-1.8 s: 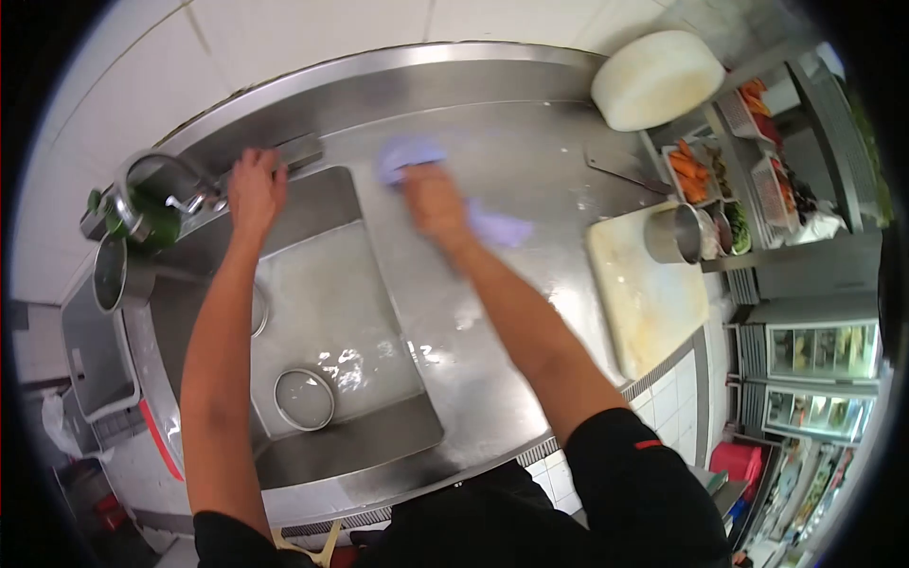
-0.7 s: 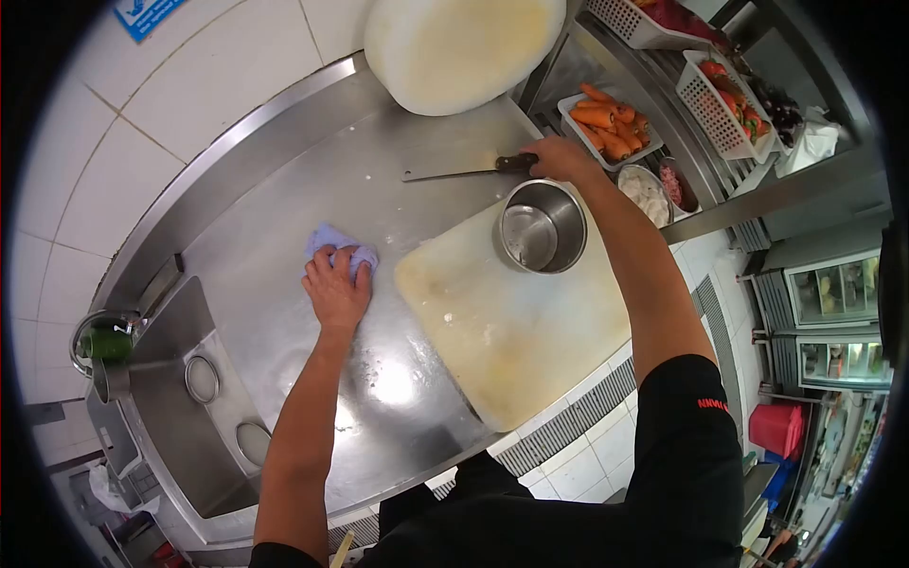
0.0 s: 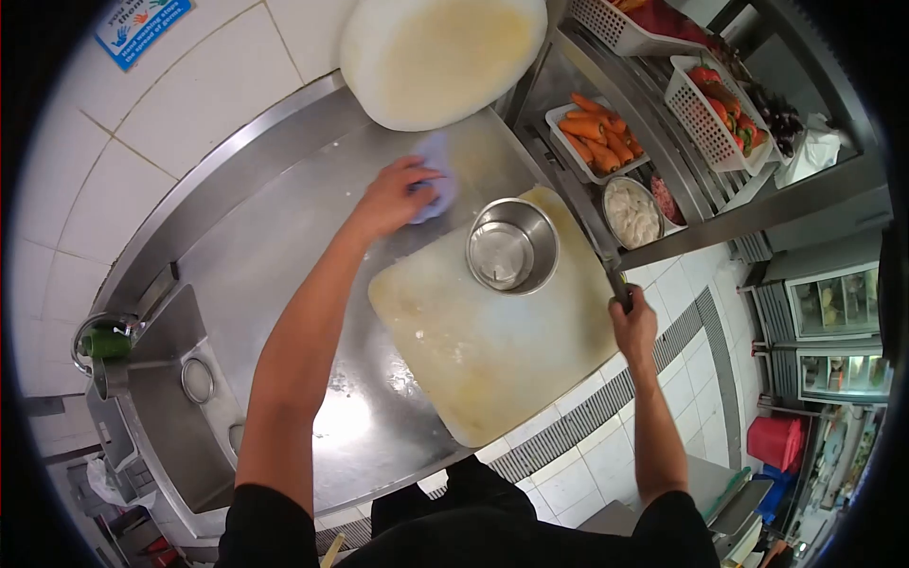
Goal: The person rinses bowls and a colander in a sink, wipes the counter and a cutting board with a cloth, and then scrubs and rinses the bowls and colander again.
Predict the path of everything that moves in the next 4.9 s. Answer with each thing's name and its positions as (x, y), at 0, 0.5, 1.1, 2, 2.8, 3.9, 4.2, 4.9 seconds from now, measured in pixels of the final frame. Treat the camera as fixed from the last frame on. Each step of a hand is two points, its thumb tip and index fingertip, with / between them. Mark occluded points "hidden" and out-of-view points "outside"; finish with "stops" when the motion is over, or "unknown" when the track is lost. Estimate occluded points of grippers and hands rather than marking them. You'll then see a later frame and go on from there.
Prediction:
purple cloth: (432, 182) (402, 208) (376, 194) (206, 385) (218, 183) (204, 333) (346, 340) (312, 386)
cleaver with dark handle: (604, 256) (575, 254) (575, 252) (574, 249) (574, 250) (576, 249) (578, 261) (576, 263)
left hand: (429, 190)/(434, 176) (418, 235)/(415, 205) (413, 215)/(415, 189) (179, 363)/(180, 373) (206, 186)/(203, 163) (197, 304)/(210, 314) (392, 345)/(371, 322) (333, 402)/(300, 372)
right hand: (615, 302)/(625, 291) (581, 309)/(598, 301) stops

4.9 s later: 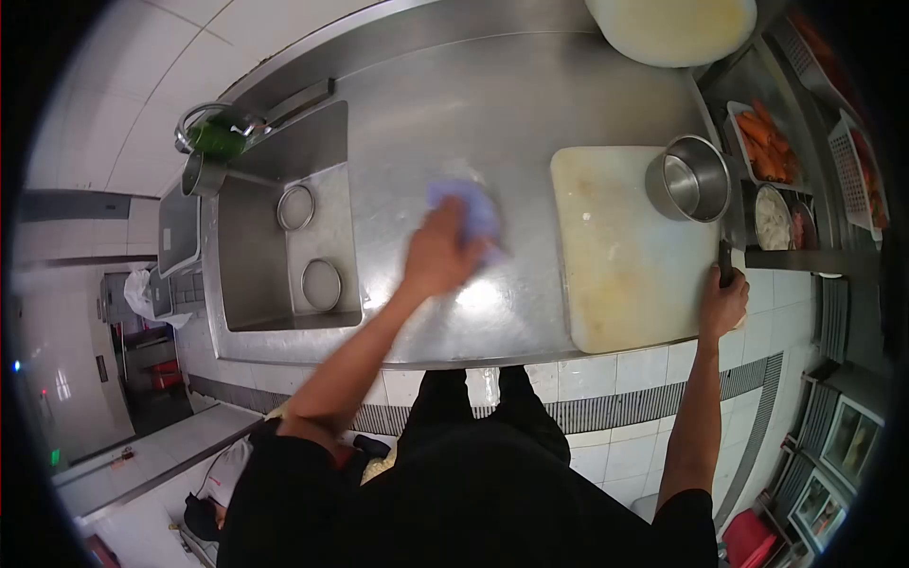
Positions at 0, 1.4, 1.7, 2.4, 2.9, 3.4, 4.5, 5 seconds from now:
purple cloth: (466, 217) (261, 323) (333, 226) (398, 351) (215, 329) (231, 170) (243, 198) (240, 211)
cleaver with dark handle: (730, 227) (723, 246) (727, 240) (721, 249) (643, 245) stops
left hand: (482, 239)/(457, 199) (259, 314)/(253, 304) (328, 214)/(325, 195) (414, 362)/(408, 345) (211, 314)/(206, 321) (245, 148)/(234, 132) (227, 187)/(233, 184) (245, 189)/(247, 187)
right hand: (718, 266)/(733, 271) (715, 266)/(730, 271) (716, 266)/(731, 271) (716, 265)/(731, 270) (732, 369)/(744, 368) (277, 274)/(279, 266) (237, 176)/(250, 169) (228, 176)/(236, 169)

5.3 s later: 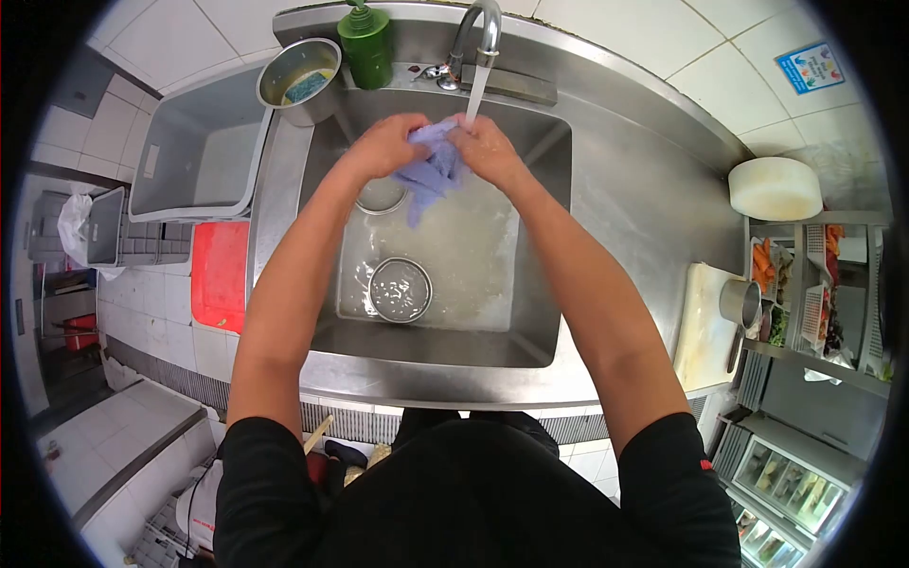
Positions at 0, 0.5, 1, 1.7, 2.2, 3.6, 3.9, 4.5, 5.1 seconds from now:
purple cloth: (432, 165) (424, 160) (418, 163) (432, 129) (440, 164) (459, 148) (456, 151) (449, 139) (476, 155)
left hand: (432, 141)/(432, 141) (421, 125)/(414, 130) (442, 130)/(442, 129) (415, 121)/(440, 118) (423, 117)/(438, 125) (437, 151)/(432, 146) (457, 121)/(463, 112) (444, 139)/(437, 111) (458, 150)/(477, 117)
right hand: (442, 136)/(444, 132) (456, 125)/(458, 125) (468, 139)/(467, 138) (413, 135)/(427, 121) (426, 114)/(433, 127) (474, 106)/(481, 113) (466, 139)/(468, 125) (467, 161)/(469, 133) (469, 126)/(446, 143)

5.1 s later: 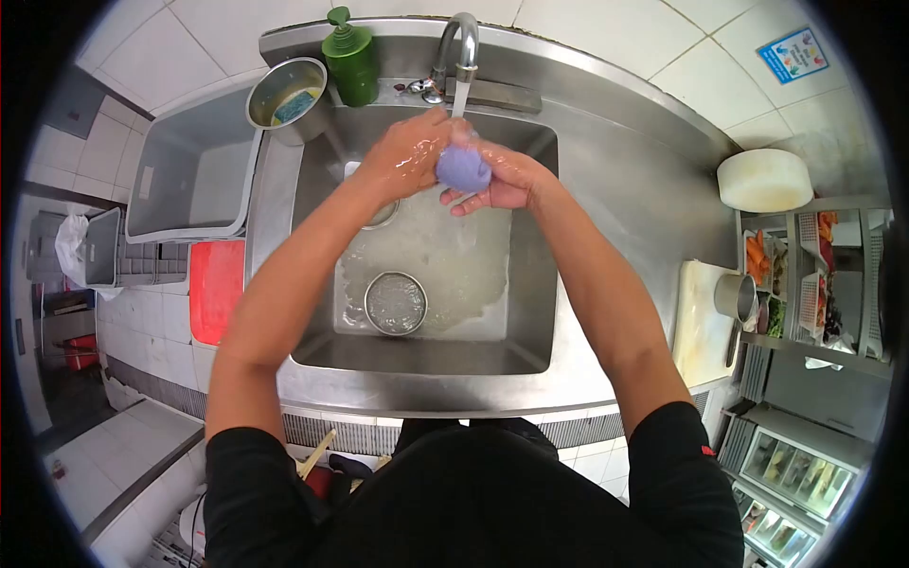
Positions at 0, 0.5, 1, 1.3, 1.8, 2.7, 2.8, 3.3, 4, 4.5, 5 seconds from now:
purple cloth: (462, 169) (449, 182) (463, 318) (480, 315) (568, 303) (739, 327) (728, 319) (731, 382) (706, 335) (397, 408) (626, 362)
left hand: (444, 165)/(460, 131) (448, 197)/(445, 187) (462, 330)/(458, 325) (395, 91)/(400, 97) (530, 278)/(535, 265) (725, 283)/(729, 257) (707, 310)/(715, 283) (709, 388)/(712, 380) (673, 345)/(679, 338) (393, 429)/(396, 404) (591, 378)/(603, 349)
right hand: (453, 141)/(432, 159) (458, 188)/(457, 183) (469, 329)/(477, 316) (465, 348)/(476, 326) (555, 296)/(528, 302) (751, 344)/(742, 340) (713, 397)/(705, 394) (619, 483)/(614, 482) (636, 456)/(630, 455) (641, 436)/(636, 435) (623, 462)/(617, 461)

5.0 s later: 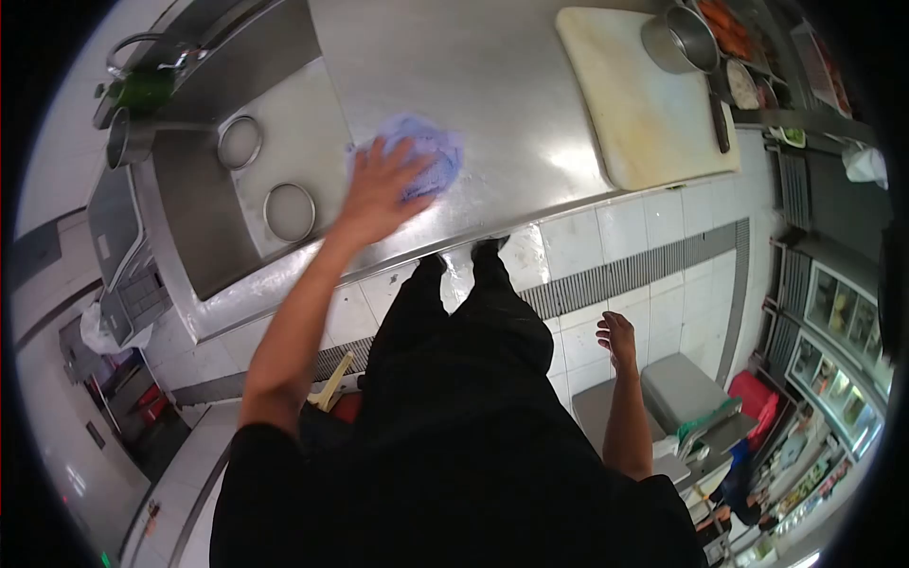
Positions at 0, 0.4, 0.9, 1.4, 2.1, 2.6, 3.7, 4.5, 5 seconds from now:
purple cloth: (415, 158) (504, 194) (385, 116) (509, 44) (483, 97) (482, 96) (446, 91) stops
straight-sided steel pot: (680, 40) (680, 40) (680, 40) (680, 40) outside outside stops
blue-green scouring sponge: (127, 139) (127, 139) (127, 139) (127, 139) (127, 139) (127, 139) (127, 139) (125, 150) (168, 145)
small round steel bowl: (290, 212) (290, 212) (290, 212) (290, 212) (290, 212) (290, 212) (290, 212) (196, 166) (193, 159)
left hand: (427, 201)/(427, 157) (514, 238)/(525, 223) (394, 161)/(391, 119) (545, 60)/(535, 32) (547, 121)/(537, 88) (545, 121)/(537, 85) (234, 152)/(229, 151) (212, 155)/(208, 140) (211, 174)/(212, 161)
right hand: (607, 314)/(602, 314) (576, 339)/(572, 337) (566, 357)/(562, 356) (697, 148)/(697, 146) outside (517, 22)/(511, 15) (198, 86)/(202, 98) (125, 142)/(127, 134) (169, 142)/(164, 137)

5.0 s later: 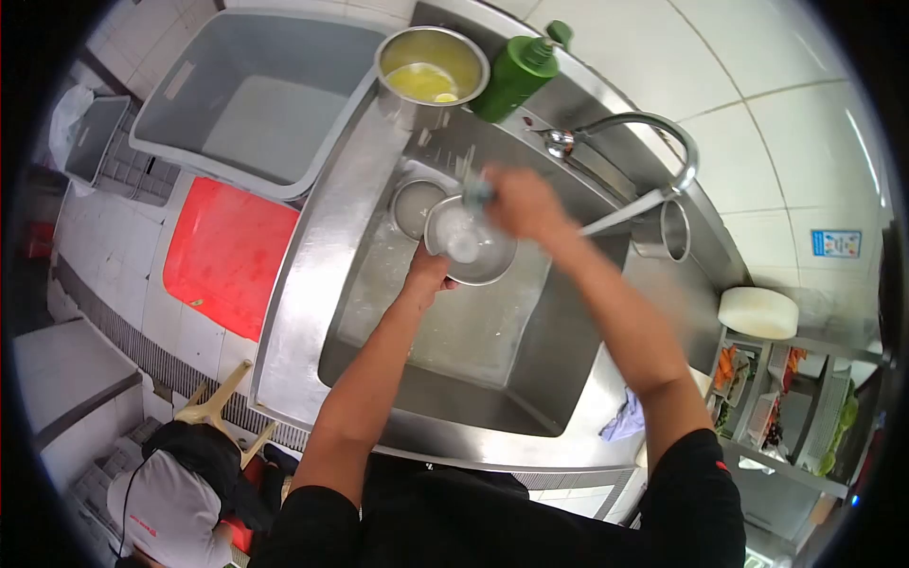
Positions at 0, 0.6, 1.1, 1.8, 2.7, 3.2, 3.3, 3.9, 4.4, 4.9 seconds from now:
blue-green scouring sponge: (477, 192) (519, 272) (523, 235) (535, 223) (527, 248) (533, 219) (529, 212) (535, 215) (526, 228) (527, 233)
small round steel bowl: (470, 240) (537, 242) (482, 257) (451, 345) stops
small round steel bowl: (418, 207) (418, 207) (418, 207) (424, 209) (525, 231) (479, 244) (483, 245) (440, 262) stops
left hand: (447, 260)/(446, 238) (515, 258)/(516, 234) (462, 267)/(470, 265) (401, 226)/(394, 224) (508, 247)/(506, 221) (449, 248)/(457, 238) (459, 251)/(465, 251) (471, 241)/(460, 228) (487, 255)/(479, 235) (485, 241)/(486, 228)
right hand: (495, 204)/(487, 180) (525, 272)/(520, 263) (530, 221)/(519, 217) (537, 211)/(532, 213) (531, 229)/(536, 218) (535, 211)/(529, 207) (536, 201)/(517, 204) (540, 207)/(536, 201) (533, 216)/(525, 215) (531, 226)/(524, 212)

